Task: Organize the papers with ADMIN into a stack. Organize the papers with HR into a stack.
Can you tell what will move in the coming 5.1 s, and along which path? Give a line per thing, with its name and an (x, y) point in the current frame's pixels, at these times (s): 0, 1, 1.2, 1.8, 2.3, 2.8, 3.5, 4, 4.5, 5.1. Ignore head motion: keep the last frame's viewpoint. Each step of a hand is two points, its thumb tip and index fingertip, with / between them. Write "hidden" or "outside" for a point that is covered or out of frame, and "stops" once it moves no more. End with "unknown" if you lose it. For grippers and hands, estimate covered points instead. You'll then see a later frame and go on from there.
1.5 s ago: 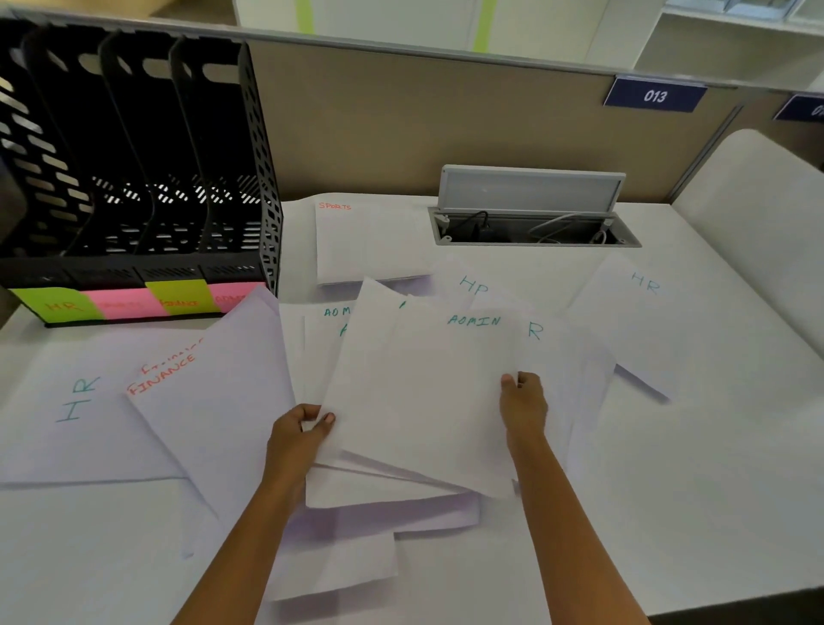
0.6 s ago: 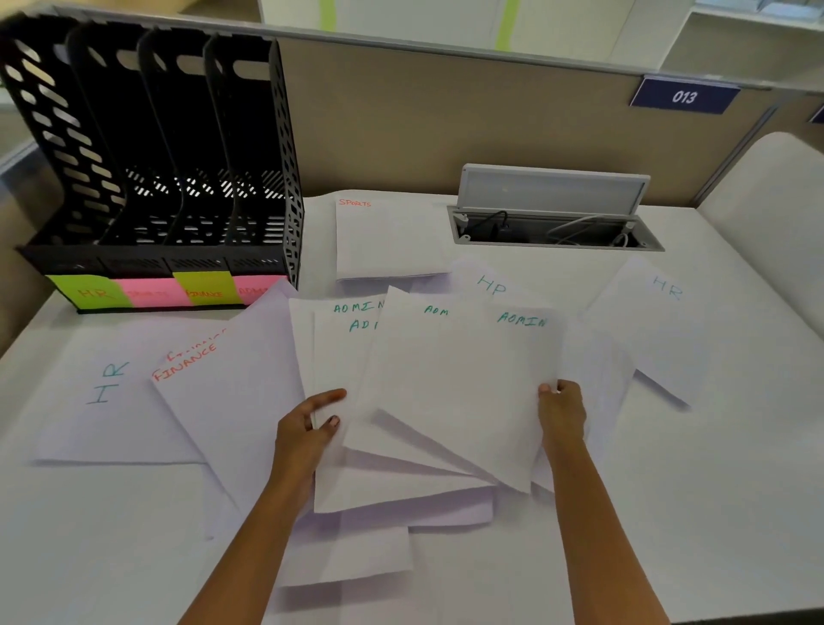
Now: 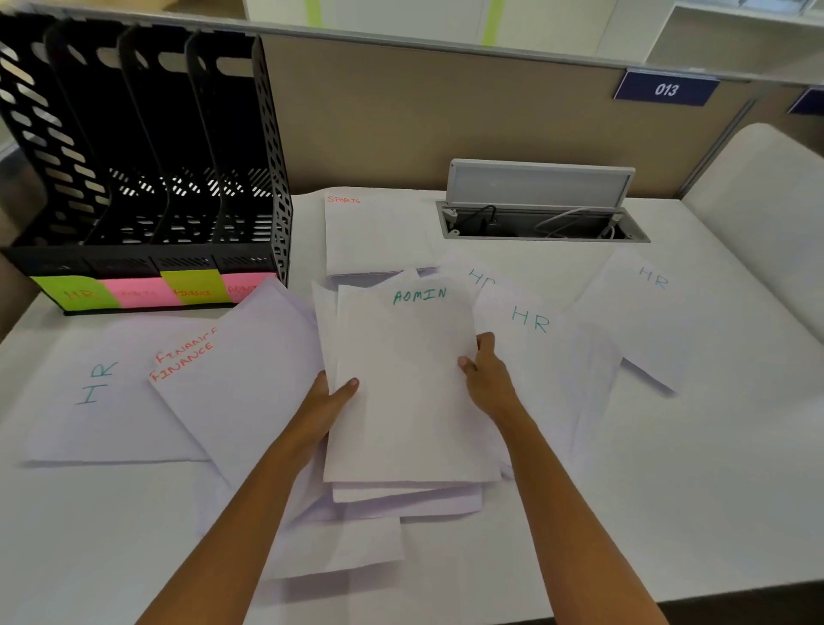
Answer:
stack of ADMIN papers: (409, 384) (393, 301) (365, 328) (503, 340) (636, 445) (674, 449) stops
stack of HR papers: (541, 380) (541, 380) (541, 380) (541, 380) (541, 380) (541, 380) (653, 290) (581, 219) (515, 283) (570, 261)
left hand: (357, 377)/(348, 365) (349, 324)/(322, 297) (330, 328)/(306, 302) (381, 339)/(399, 340) (438, 364)/(436, 355) (477, 365)/(457, 339) (493, 330)/(482, 313) (440, 289)/(430, 281) (425, 313)/(415, 308) (463, 303)/(456, 297)
right hand: (465, 360)/(471, 346) (429, 340)/(457, 313) (430, 351)/(430, 325) (555, 373)/(556, 367) (690, 492)/(726, 498) (550, 393)/(572, 363) (571, 380)/(598, 368) (542, 342)/(541, 336) (579, 326)/(592, 312) (656, 326)/(702, 338)

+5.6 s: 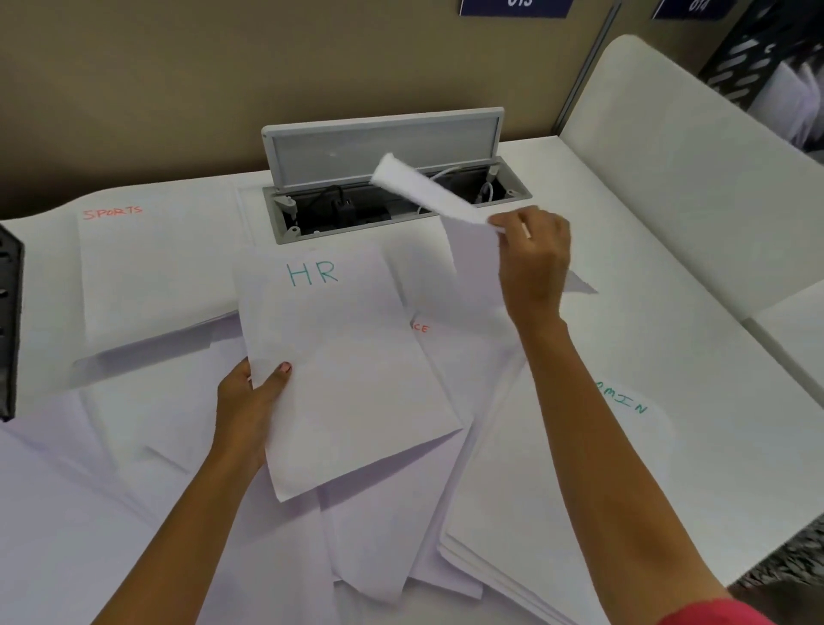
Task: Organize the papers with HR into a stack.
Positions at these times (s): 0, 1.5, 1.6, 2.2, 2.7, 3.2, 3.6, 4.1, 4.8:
stack of HR papers: (345, 367) (157, 533) (135, 545) (113, 598) outside outside (26, 605) (76, 564) (94, 624)
sheet marked HR: hidden (313, 369) (302, 373) outside (144, 591) hidden hidden hidden hidden
left hand: (286, 360)/(277, 348) (65, 544)/(45, 515) (37, 560)/(14, 529) outside outside outside outside outside outside
right hand: (498, 222)/(505, 213) (361, 369)/(383, 363) (360, 362)/(356, 364) outside (199, 476)/(194, 447) (151, 498)/(176, 463) (164, 499)/(177, 505) (186, 477)/(200, 464) (229, 479)/(204, 525)

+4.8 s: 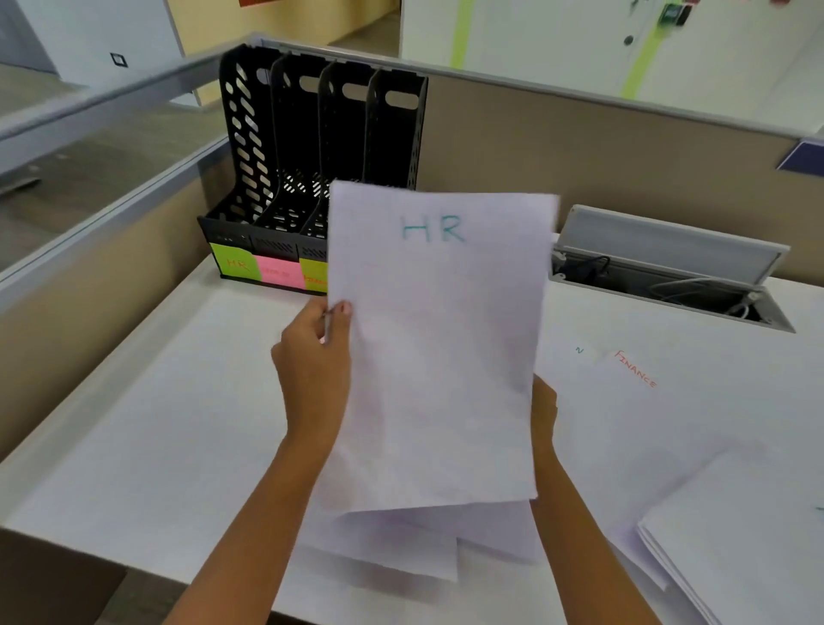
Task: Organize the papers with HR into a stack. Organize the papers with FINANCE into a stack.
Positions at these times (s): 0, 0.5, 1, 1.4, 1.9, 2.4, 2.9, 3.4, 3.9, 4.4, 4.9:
stack of HR papers: (444, 412) (420, 416) (419, 323) (431, 341) (324, 359) (225, 438) (209, 449) stops
stack of FINANCE papers: (328, 382) (328, 382) (328, 382) (328, 382) (328, 382) (328, 382) (379, 383) (424, 393) (409, 423) (394, 426) (409, 427)
sheet marked HR: (438, 348) (418, 403) hidden hidden hidden hidden hidden hidden hidden hidden hidden
sheet marked FINANCE: (521, 407) (521, 407) (521, 407) (521, 407) (521, 407) (521, 407) (521, 407) (521, 407) (521, 407) (506, 422) (509, 416)
left hand: (341, 297)/(350, 305) (348, 355)/(335, 362) (331, 300)/(326, 292) (364, 355)/(357, 335) (261, 361)/(262, 364) (146, 441)/(135, 453) (197, 405)/(185, 392) (337, 385)/(354, 391) (359, 393)/(345, 382) (337, 418)/(334, 402) (349, 414)/(347, 399)
right hand: (511, 391)/(512, 398) (495, 380)/(472, 390) (497, 358)/(503, 327) (473, 394)/(482, 369) (450, 372)/(425, 372) (436, 383)/(451, 368) (469, 376)/(470, 373) (509, 411)/(506, 406) (489, 428)/(487, 423) (523, 449)/(546, 442) (606, 417)/(634, 404)

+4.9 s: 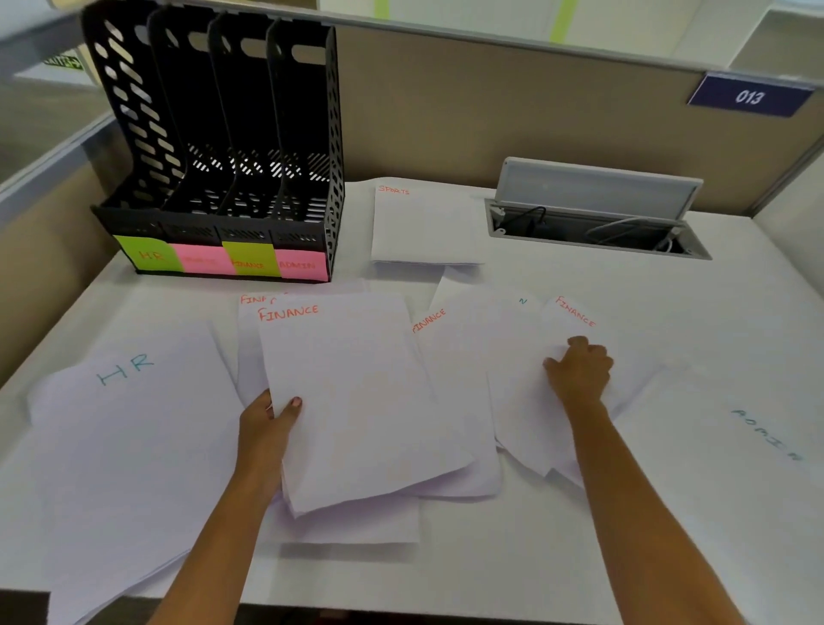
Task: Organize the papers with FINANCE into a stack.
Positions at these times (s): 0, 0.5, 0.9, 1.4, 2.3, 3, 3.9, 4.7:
stack of FINANCE papers: (360, 399) (389, 382) (401, 380) (399, 380) (407, 420) (395, 396) (382, 403) (410, 406)
sheet marked FINANCE: (457, 374) (475, 388) hidden hidden hidden hidden hidden hidden
sheet marked FINANCE: (579, 380) (523, 363) (521, 355) (511, 350) (416, 289) (398, 401) hidden hidden
sheet marked FINANCE: (252, 341) (252, 341) (252, 341) (252, 341) (252, 341) (252, 341) (299, 238) (411, 409)
left hand: (297, 396)/(293, 382) (319, 384)/(315, 373) (332, 378)/(328, 368) (330, 377)/(322, 369) (336, 373)/(340, 372) (349, 388)/(339, 379) (345, 397)/(334, 390) (301, 373)/(344, 386)
right hand: (551, 360)/(575, 345) (586, 364)/(598, 367) (562, 385)/(588, 377) (560, 388)/(570, 387) (489, 292)/(503, 276) (431, 318)/(424, 299) (385, 222)/(388, 229) (467, 313)/(463, 312)

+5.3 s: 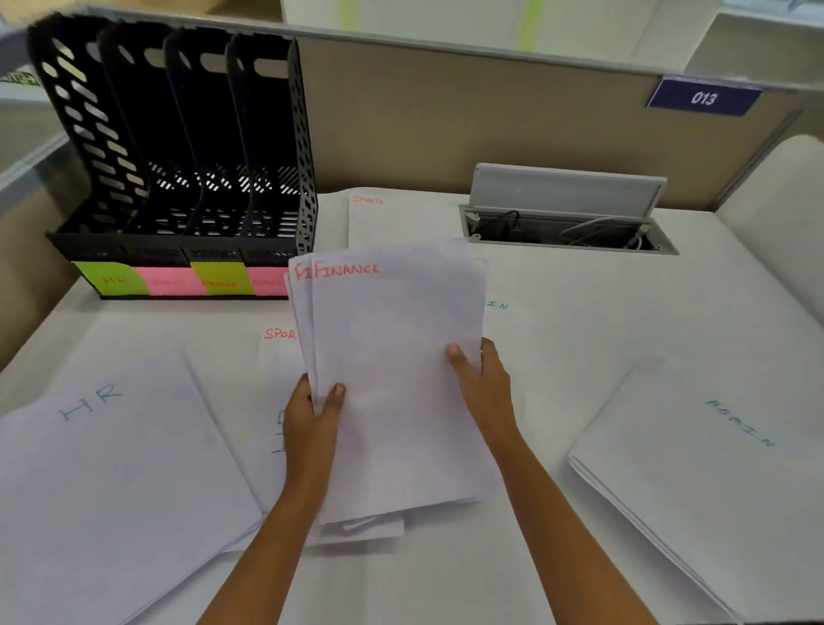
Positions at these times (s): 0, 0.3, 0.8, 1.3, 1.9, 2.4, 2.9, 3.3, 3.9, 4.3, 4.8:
stack of FINANCE papers: (399, 380) (405, 325) (415, 334) (510, 383) (542, 358) (558, 363) stops
sheet marked HR: (270, 438) (270, 438) (270, 438) (270, 438) (270, 438) (270, 438) (354, 381) (311, 358) (140, 474) (115, 489) (115, 489)
left hand: (338, 383)/(332, 370) (352, 352)/(336, 335) (362, 352)/(344, 327) (384, 394)/(392, 378) (380, 404)/(383, 384) (319, 410)/(304, 390) (293, 421)/(279, 402) (235, 394)/(253, 385) (65, 528)/(42, 535) (113, 476)/(48, 466) (288, 388)/(239, 373)
right hand: (453, 346)/(467, 335) (479, 345)/(486, 326) (486, 374)/(485, 352) (576, 424)/(566, 409) (597, 387)/(611, 353) (385, 401)/(411, 355) (426, 334)/(421, 329) (381, 357)/(387, 360) (362, 382)/(366, 357) (350, 398)/(357, 365) (364, 397)/(365, 368)

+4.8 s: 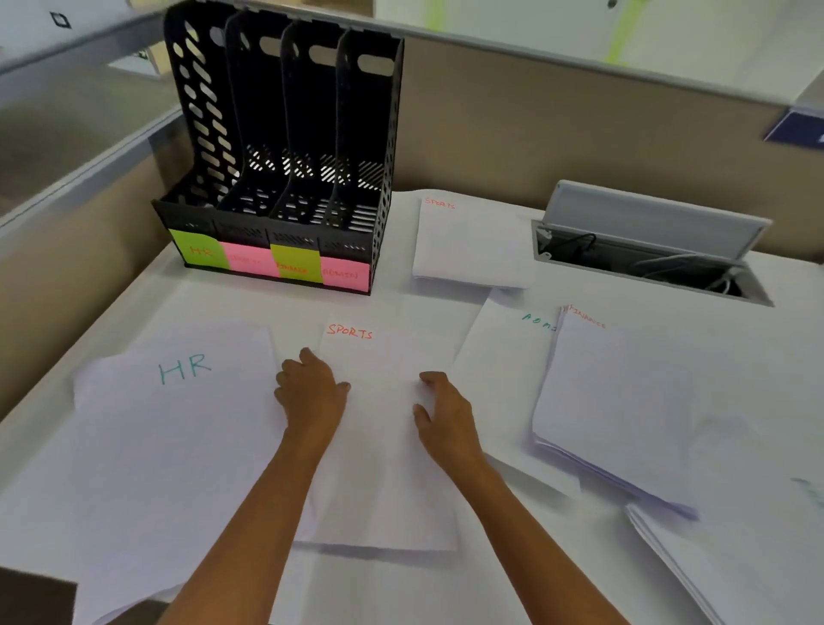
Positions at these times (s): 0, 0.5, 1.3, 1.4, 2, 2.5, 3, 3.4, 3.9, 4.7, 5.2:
stack of ADMIN papers: (747, 541) (747, 541) (747, 541) (747, 541) (747, 541) (747, 541) (747, 541) (747, 541) (714, 520) (661, 413) (503, 326)
sheet marked SPORTS: (380, 432) (394, 339) (470, 210) (469, 216) (476, 241) stops
sheet marked ADMIN: (505, 380) (505, 380) (505, 380) (505, 380) (505, 380) (496, 302) (706, 388) (741, 534) (732, 527) hidden hidden
left hand: (345, 381)/(301, 358) (334, 286)/(332, 274) (412, 294)/(420, 309) (435, 311)/(428, 322) (478, 345)/(468, 343) (436, 286)/(434, 282) (568, 369)/(582, 365) (611, 439)/(579, 400) (588, 439)/(573, 418) (586, 401)/(581, 387) (480, 333)/(464, 303)
right hand: (419, 405)/(423, 375) (455, 362)/(476, 334) (515, 255)/(508, 252) (513, 251)/(509, 250) (538, 266)/(543, 252) (522, 329)/(539, 322) (745, 455)/(731, 459) outside (786, 598)/outside outside (586, 387)/(589, 370)

